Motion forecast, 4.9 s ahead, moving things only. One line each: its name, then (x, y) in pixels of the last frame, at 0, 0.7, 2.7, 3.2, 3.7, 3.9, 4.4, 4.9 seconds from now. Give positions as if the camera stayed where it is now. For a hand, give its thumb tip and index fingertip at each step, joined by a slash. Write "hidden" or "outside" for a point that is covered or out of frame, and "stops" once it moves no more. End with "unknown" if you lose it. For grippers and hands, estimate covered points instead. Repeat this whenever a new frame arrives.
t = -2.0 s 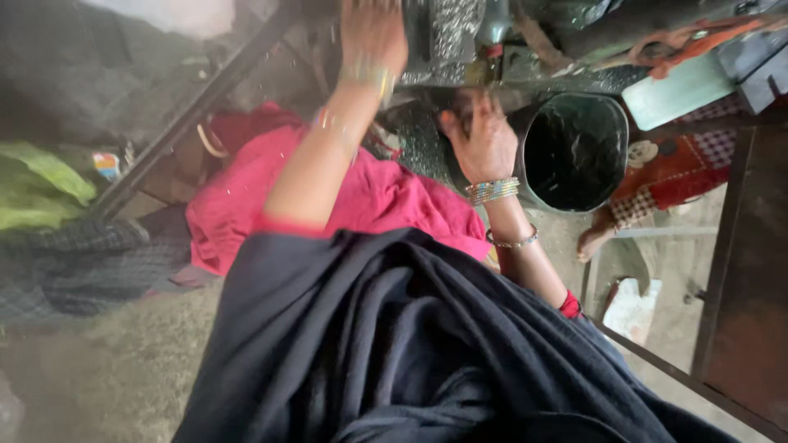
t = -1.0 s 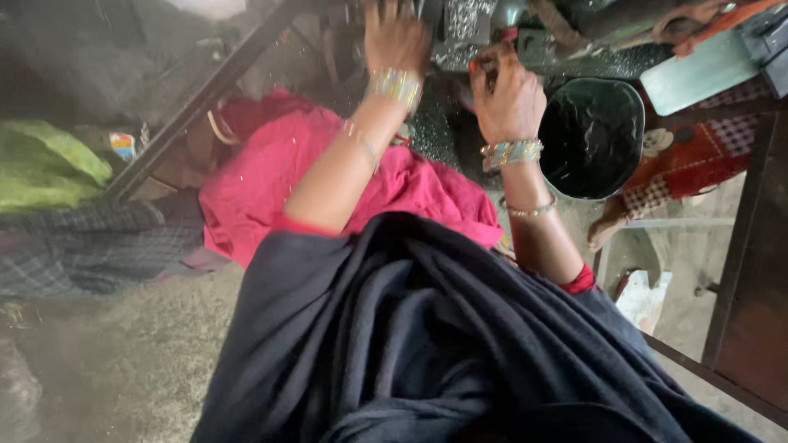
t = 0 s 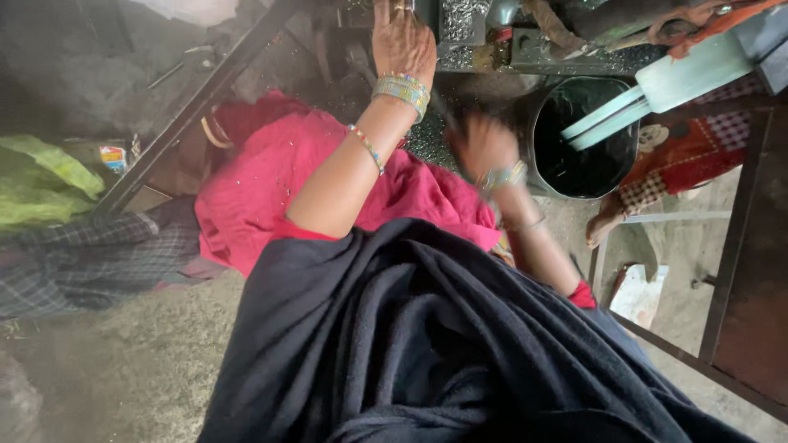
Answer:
bent metal machine lever: (448, 121) (444, 123) (446, 115) (476, 83) (476, 83) (476, 83) (476, 83) (447, 97)
steel butt hinge: (421, 12) (416, 27) outside hidden hidden hidden hidden hidden
steel butt hinge: hidden hidden hidden hidden hidden (282, 86) (397, 72) (409, 43)
left hand: (417, 25)/(409, 20) (414, 49)/(408, 58) outside unknown
right hand: (446, 129)/(472, 119) (437, 136)/(460, 131) (455, 136)/(474, 121) (490, 71)/(496, 52) (366, 101)/(371, 68) (324, 135)/(316, 85) (406, 83)/(410, 85) (447, 117)/(465, 101)

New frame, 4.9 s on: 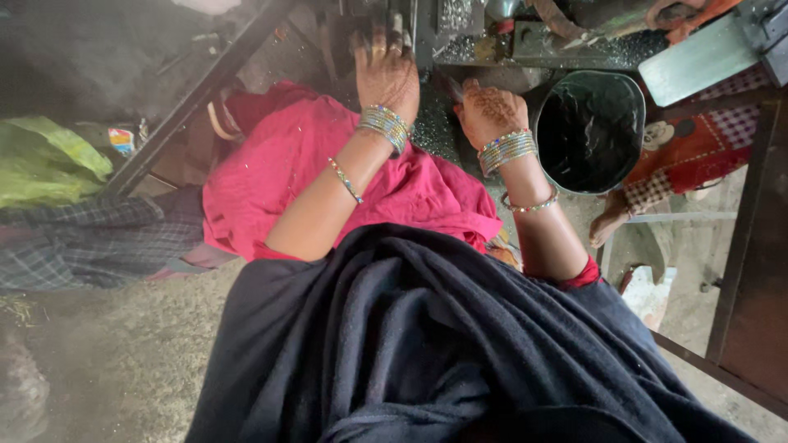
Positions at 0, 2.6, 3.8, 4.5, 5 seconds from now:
bent metal machine lever: (454, 90) (453, 97) (441, 117) (451, 100) (450, 104)
steel butt hinge: (416, 34) outside outside outside outside
left hand: (409, 58)/(402, 37) (400, 60)/(387, 4) (408, 31)/(404, 12) (413, 9)/(407, 1) unknown
right hand: (454, 109)/(472, 94) (462, 79)/(483, 57) (439, 139)/(458, 130) (448, 124)/(473, 121) (448, 127)/(476, 121)

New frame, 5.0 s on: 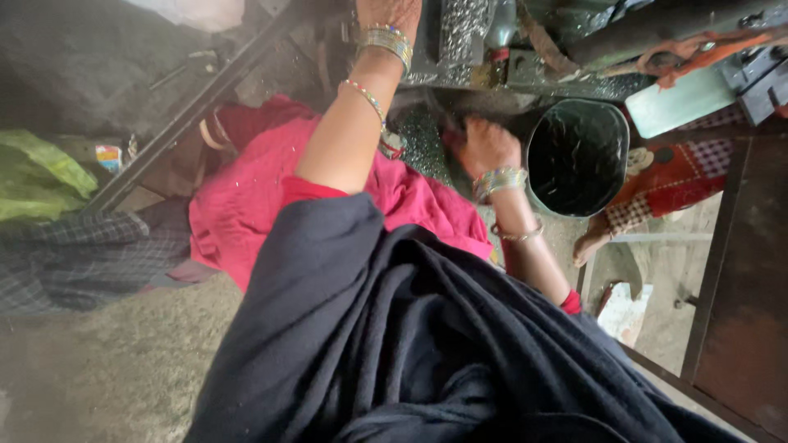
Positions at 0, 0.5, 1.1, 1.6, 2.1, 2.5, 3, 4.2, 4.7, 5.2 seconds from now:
bent metal machine lever: (446, 124) (451, 119) (450, 98) (450, 98) (450, 98) (455, 97) (452, 123) (452, 124) (454, 132) (460, 121)
steel butt hinge: hidden hidden hidden hidden (354, 30) (416, 30) (414, 27) (423, 20) stops
right hand: (443, 147)/(470, 141) (454, 132)/(476, 118) (494, 90)/(500, 98) (495, 92)/(504, 98) (467, 91)/(480, 97) (455, 112)/(475, 103) (445, 135)/(471, 130) (445, 144)/(468, 137) (446, 146)/(469, 145) (463, 108)/(496, 76)

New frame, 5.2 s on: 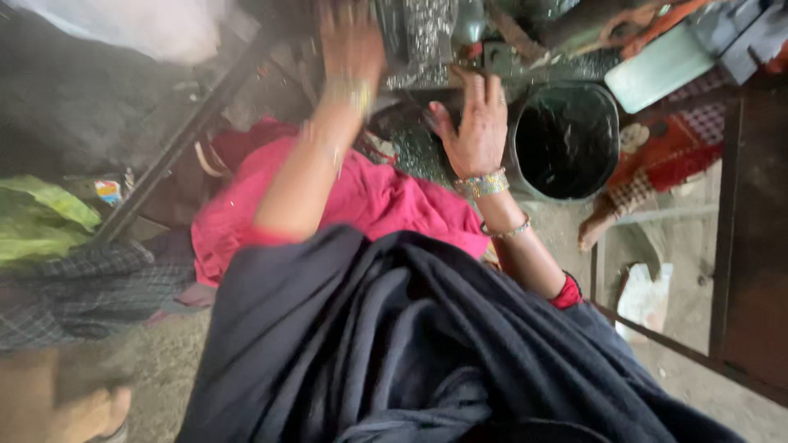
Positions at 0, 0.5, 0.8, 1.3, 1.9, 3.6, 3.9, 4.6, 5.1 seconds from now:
bent metal machine lever: (431, 119) (434, 107) (434, 107) (425, 134) (430, 131) (438, 95) stops
steel butt hinge: (390, 27) (412, 30) (382, 49) (386, 44) (387, 29) (346, 37) hidden hidden hidden
left hand: (375, 40)/(372, 16) (406, 51)/(396, 45) (377, 89)/(371, 67) (381, 70)/(377, 54) (381, 52)/(374, 44) (349, 46)/(340, 15) unknown
right hand: (435, 108)/(463, 72) (453, 77)/(483, 47) (438, 83)/(450, 73) (418, 143)/(439, 139) (428, 143)/(448, 142) (451, 86)/(470, 92) (464, 92)/(472, 95) (417, 109)/(423, 98) (389, 123)/(380, 116)

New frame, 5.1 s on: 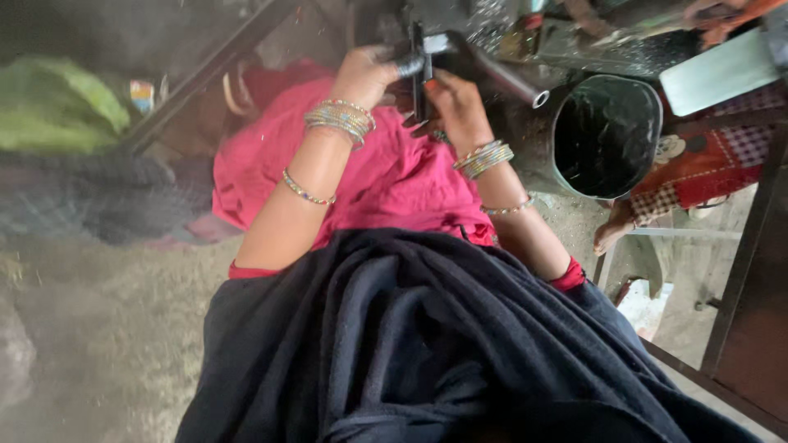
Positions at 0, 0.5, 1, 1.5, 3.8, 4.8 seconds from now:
bent metal machine lever: (490, 69) (473, 87) (469, 100) (475, 73) (462, 101) (482, 54)
steel butt hinge: (419, 71) (442, 5) (442, 2) outside outside (442, 6)
left hand: (406, 63)/(410, 57) (440, 39)/(435, 17) (430, 42)/(433, 22) (440, 8)/(433, 11) outside (428, 42)/(432, 15)
right hand: (431, 83)/(421, 75) (475, 105)/(497, 90) (462, 122)/(487, 110) (467, 87)/(491, 80) (460, 115)/(482, 109) (484, 51)/(499, 44)

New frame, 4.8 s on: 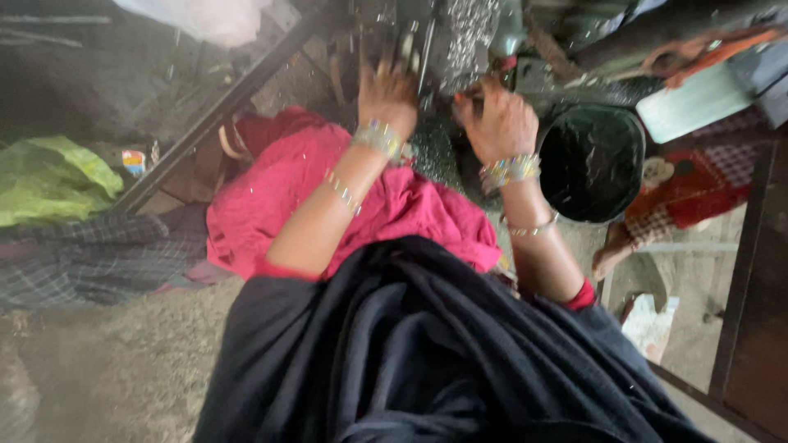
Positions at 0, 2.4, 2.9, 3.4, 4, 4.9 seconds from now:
bent metal machine lever: (461, 98) (450, 150) (460, 108) (460, 108) hidden (459, 115)
steel butt hinge: hidden hidden hidden hidden (141, 82) (423, 48)
right hand: (462, 96)/(477, 88) (445, 165)/(465, 165) (495, 79)/(505, 68) (483, 73)/(492, 71) (428, 85)/(437, 70) (456, 119)/(477, 102)

